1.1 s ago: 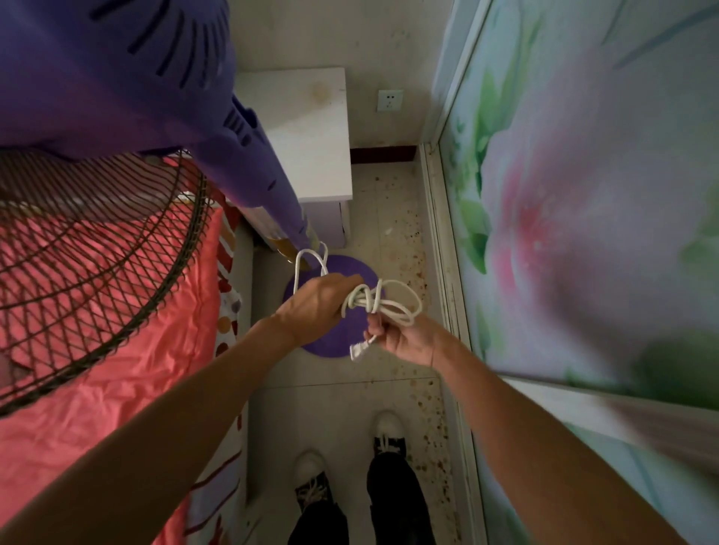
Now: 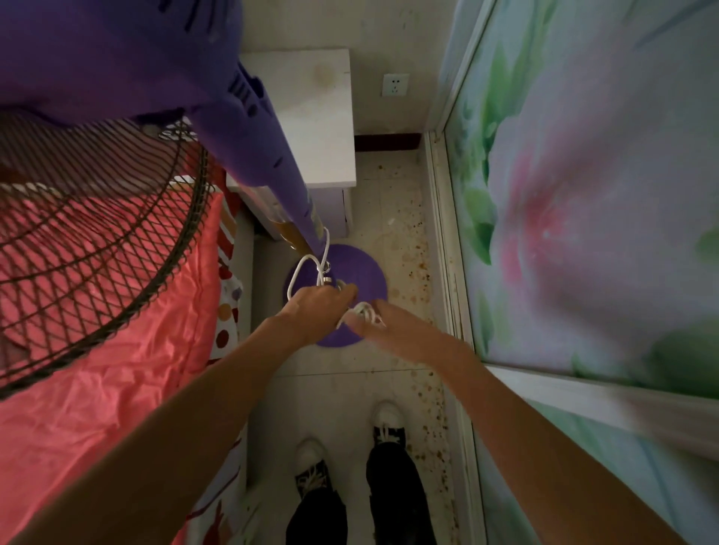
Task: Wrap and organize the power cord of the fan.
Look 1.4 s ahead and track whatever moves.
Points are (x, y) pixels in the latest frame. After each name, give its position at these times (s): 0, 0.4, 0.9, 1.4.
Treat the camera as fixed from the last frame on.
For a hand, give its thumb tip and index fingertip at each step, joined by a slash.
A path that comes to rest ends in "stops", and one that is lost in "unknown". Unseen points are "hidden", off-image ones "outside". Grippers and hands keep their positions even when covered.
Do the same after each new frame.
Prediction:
white fan power cord: (351, 308) (347, 319) (340, 320) (332, 302)
left hand: (336, 310)/(347, 291) (343, 316)/(353, 300) (327, 307)/(328, 317) (313, 287)/(333, 293)
right hand: (349, 307)/(350, 326) (356, 317)/(360, 361) (352, 331)/(350, 336) (342, 301)/(331, 301)

